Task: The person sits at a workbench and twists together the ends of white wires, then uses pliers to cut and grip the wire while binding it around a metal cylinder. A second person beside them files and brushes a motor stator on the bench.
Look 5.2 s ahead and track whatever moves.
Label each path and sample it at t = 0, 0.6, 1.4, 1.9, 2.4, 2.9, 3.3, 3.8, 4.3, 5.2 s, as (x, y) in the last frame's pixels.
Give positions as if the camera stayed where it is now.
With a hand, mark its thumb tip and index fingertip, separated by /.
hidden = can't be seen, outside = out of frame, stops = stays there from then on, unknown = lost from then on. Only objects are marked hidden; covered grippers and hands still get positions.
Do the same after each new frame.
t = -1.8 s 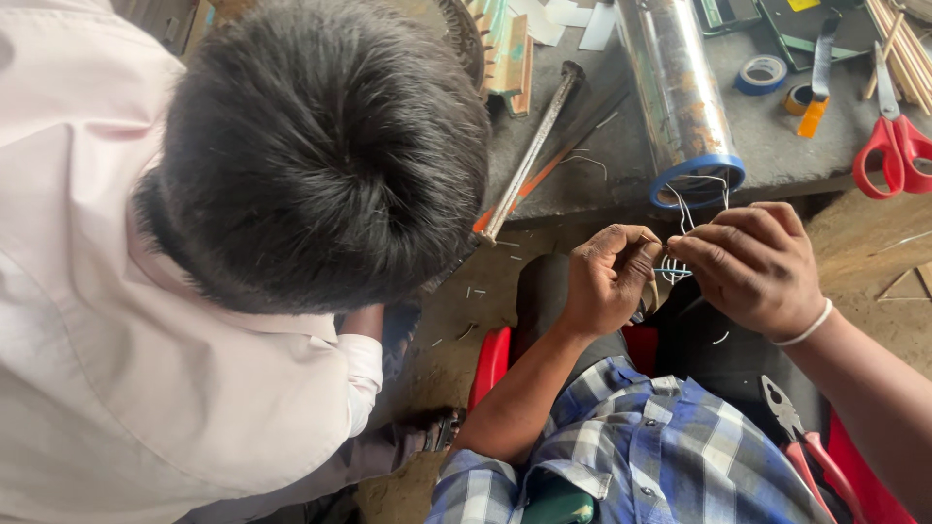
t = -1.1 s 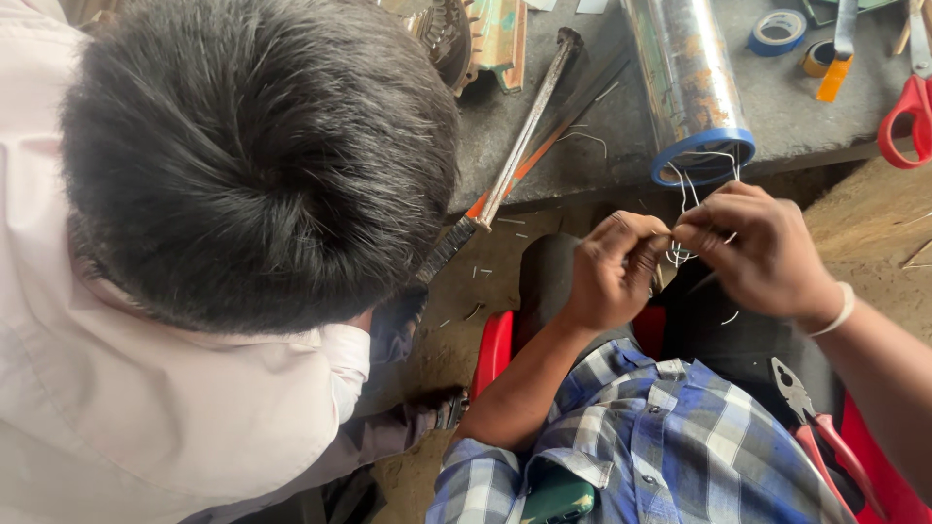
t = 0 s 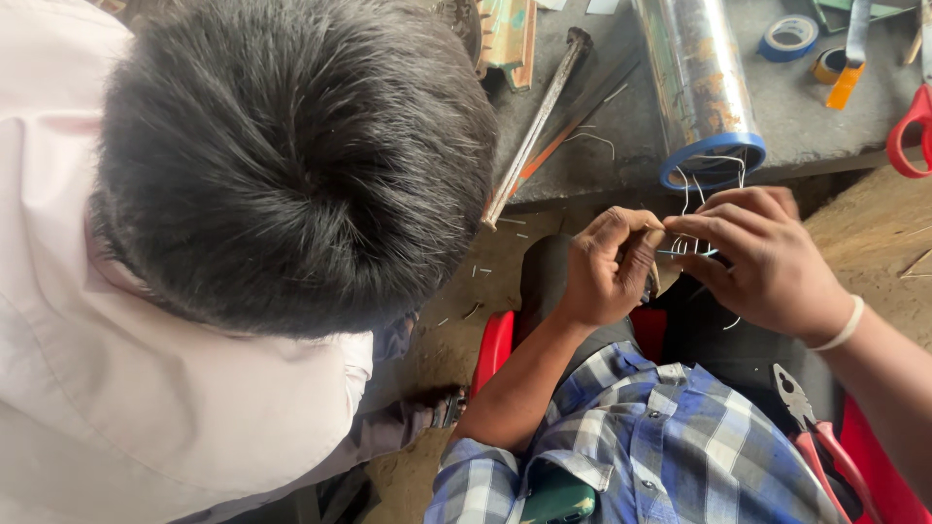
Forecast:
bunch of white lead wires: (686, 230) (689, 237) (687, 237) (685, 236) (675, 236) (673, 227) (676, 229) (688, 241) (676, 243) (682, 249)
left hand: (661, 233)/(660, 229) (668, 246)/(669, 239) (666, 238)/(665, 236) (668, 242)/(666, 238) (656, 239)/(657, 237) (649, 240)/(650, 237) (647, 239)/(646, 237) (670, 244)/(668, 245) (668, 246)/(664, 243) (666, 273)/(671, 274)
right hand: (683, 258)/(679, 231) (690, 240)/(687, 231) (681, 251)/(677, 237) (678, 245)/(680, 241) (679, 256)/(670, 235) (666, 258)/(667, 243) (664, 256)/(666, 235) (701, 261)/(705, 247) (685, 260)/(682, 240) (699, 300)/(697, 265)

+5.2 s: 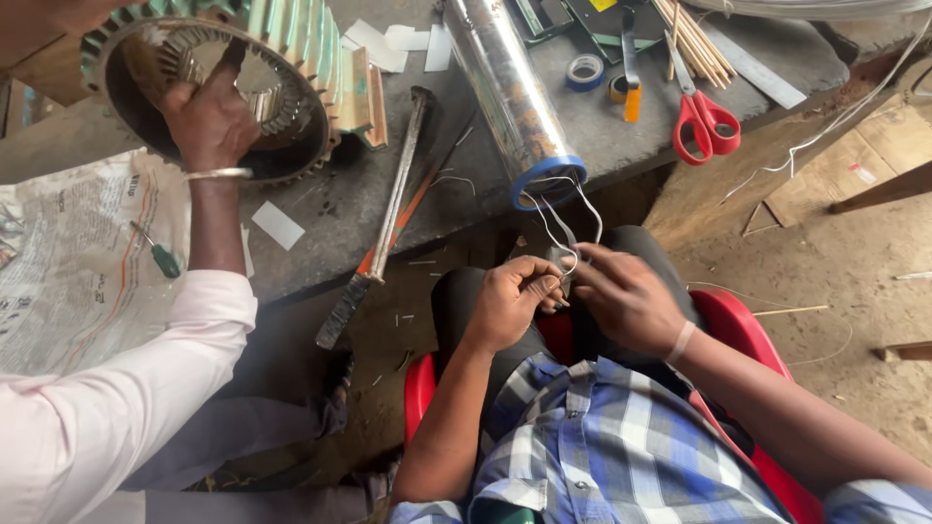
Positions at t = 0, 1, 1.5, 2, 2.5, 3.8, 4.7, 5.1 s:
red-handled pliers: (705, 408) (750, 347) (735, 306) (646, 328) (630, 324) (651, 317) (650, 302) (664, 311)
bunch of white lead wires: (564, 253) (581, 244) (579, 247) (577, 258) (573, 252) stops
left hand: (557, 277)/(562, 277) (587, 280)/(588, 275) (588, 283)/(586, 280) (577, 289)/(574, 293) (580, 287)/(574, 289) (577, 275)/(575, 275) (569, 283)/(573, 270) (582, 284)/(580, 269)
right hand: (589, 293)/(578, 265) (691, 332)/(712, 307) (713, 349)/(696, 302) (662, 361)/(652, 353) (637, 360)/(628, 312) (652, 348)/(645, 322) (664, 340)/(668, 325) (667, 346)/(660, 337)

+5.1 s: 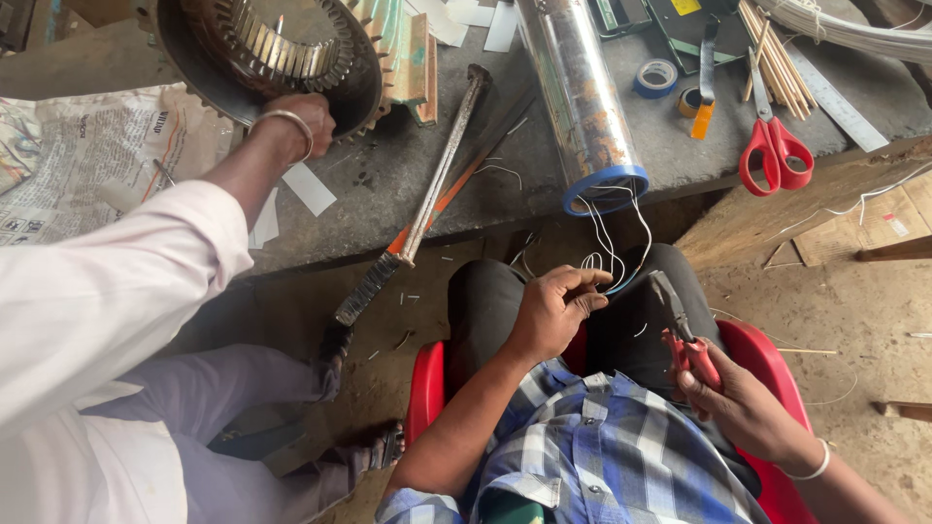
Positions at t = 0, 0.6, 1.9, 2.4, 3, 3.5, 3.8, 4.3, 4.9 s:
red-handled pliers: (684, 339) (678, 341) (649, 327) (649, 321) (651, 322) (643, 309) (639, 306) (633, 317) (627, 311)
left hand: (606, 298)/(606, 282) (607, 295)/(606, 288) (592, 282)/(588, 280) (584, 271)/(593, 280) (597, 275)/(594, 278) (595, 275)/(593, 273) (593, 281)/(592, 283) (586, 293)/(584, 292) (588, 290)/(581, 283)
right hand: (680, 374)/(672, 363) (671, 372)/(665, 360) (646, 364)/(647, 339) (643, 355)/(640, 313) (644, 353)/(651, 318) (637, 331)/(639, 296) (632, 322)/(634, 286) (627, 336)/(628, 298) (625, 336)/(626, 295)

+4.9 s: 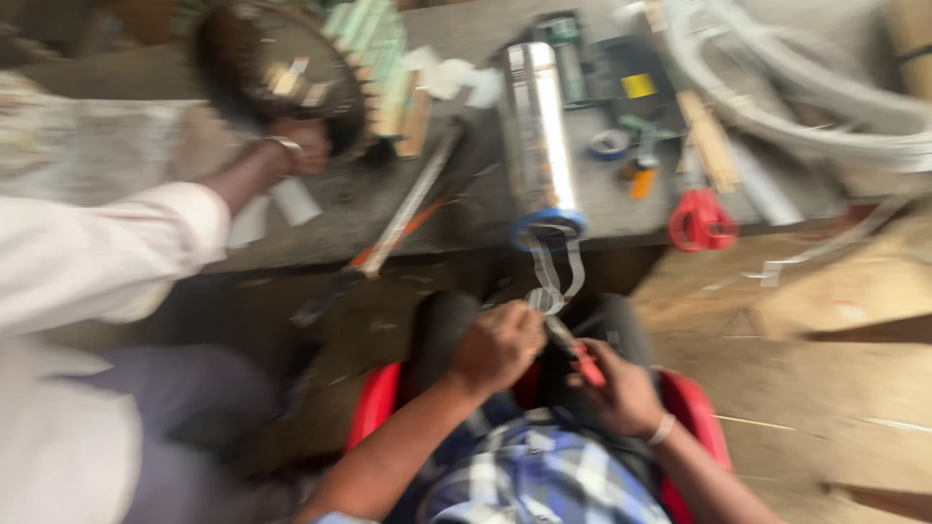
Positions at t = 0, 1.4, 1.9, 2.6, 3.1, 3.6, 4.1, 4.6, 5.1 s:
red-handled pliers: (580, 357) (554, 362) (555, 362) (529, 360) (524, 355) (520, 357) (527, 356) (538, 359) (548, 357)
bunch of white lead wires: (548, 293) (527, 296) (527, 297) (497, 298) (489, 294) (483, 298) (499, 297) (510, 299) (522, 295)
left hand: (541, 329)/(534, 320) (514, 324)/(513, 317) (514, 325)/(509, 320) (483, 325)/(490, 321) (474, 317)/(469, 311) (461, 316)/(462, 318) (478, 320)/(477, 315) (495, 326)/(494, 334) (501, 322)/(505, 312)
right hand: (576, 380)/(580, 341) (545, 384)/(551, 349) (546, 386)/(553, 347) (528, 388)/(538, 348) (523, 384)/(535, 345) (520, 387)/(530, 348) (525, 385)/(535, 347) (536, 386)/(546, 347) (544, 383)/(551, 344)

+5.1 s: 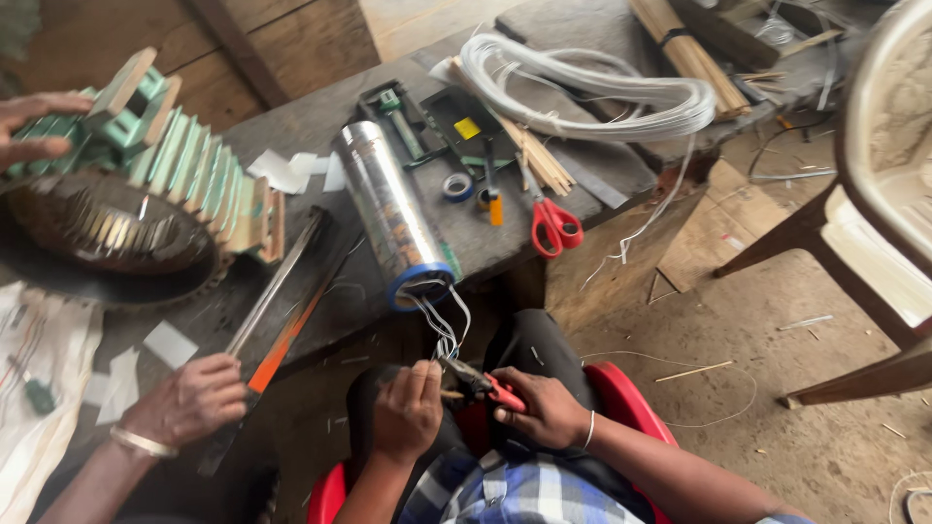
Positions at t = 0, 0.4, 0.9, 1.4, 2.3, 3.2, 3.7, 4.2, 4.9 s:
red-handled pliers: (492, 389) (506, 382) (512, 369) (526, 371) (554, 403) (515, 385) (613, 451) (592, 456) (592, 456)
bunch of white lead wires: (446, 341) (460, 333) (466, 322) (471, 327) (485, 335) (476, 335) stops
left hand: (435, 374)/(436, 363) (453, 366)/(454, 373) (466, 353)/(458, 356) (465, 354)/(460, 348) (491, 380)/(491, 372) (466, 365)/(468, 373) (476, 378)/(476, 369) (461, 370)/(452, 352) (467, 370)/(457, 348)
right hand: (496, 416)/(491, 375) (513, 406)/(504, 368) (519, 392)/(512, 358) (532, 393)/(526, 359) (566, 437)/(570, 404) (524, 408)/(511, 367) (627, 478)/(627, 433) (502, 391)/(495, 357) (488, 362)/(489, 353)

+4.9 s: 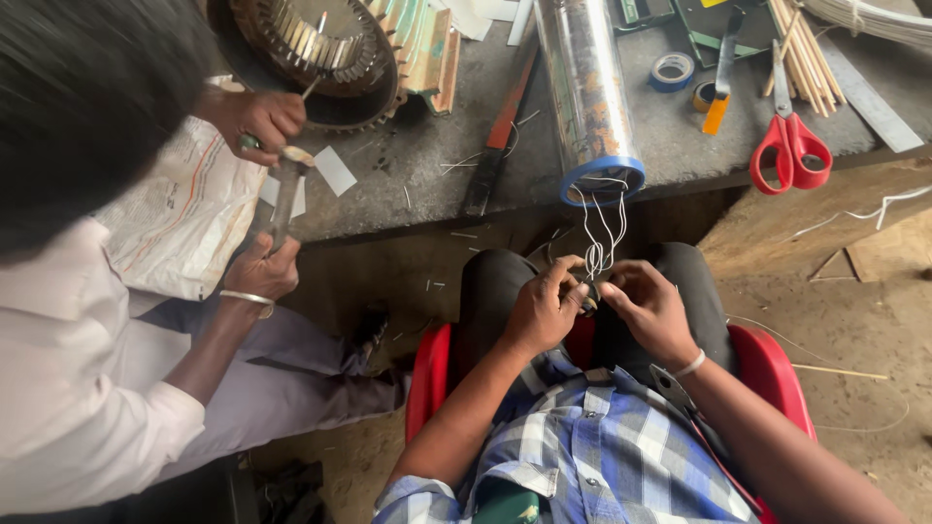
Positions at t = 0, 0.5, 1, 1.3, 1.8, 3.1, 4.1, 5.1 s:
red-handled pliers: (695, 419) (695, 419) (695, 419) (695, 419) (695, 419) (695, 419) (695, 419) (711, 401)
bunch of white lead wires: (597, 256) (605, 252) (618, 242) (622, 242) (625, 238) (611, 246) (607, 244) (626, 228)
left hand: (585, 287)/(582, 262) (584, 284)/(585, 253) (584, 281)/(584, 252) (585, 280)/(583, 251) (549, 255)/(544, 231) (609, 310)/(612, 308) (606, 287)/(614, 287) (630, 289)/(630, 280)
right hand: (607, 287)/(610, 277) (618, 265)/(622, 258) (691, 309)/(677, 286) (762, 394)/(739, 365) (718, 403)/(721, 384) (621, 185)/(612, 212) (637, 187)/(621, 221) (692, 404)/(722, 373)

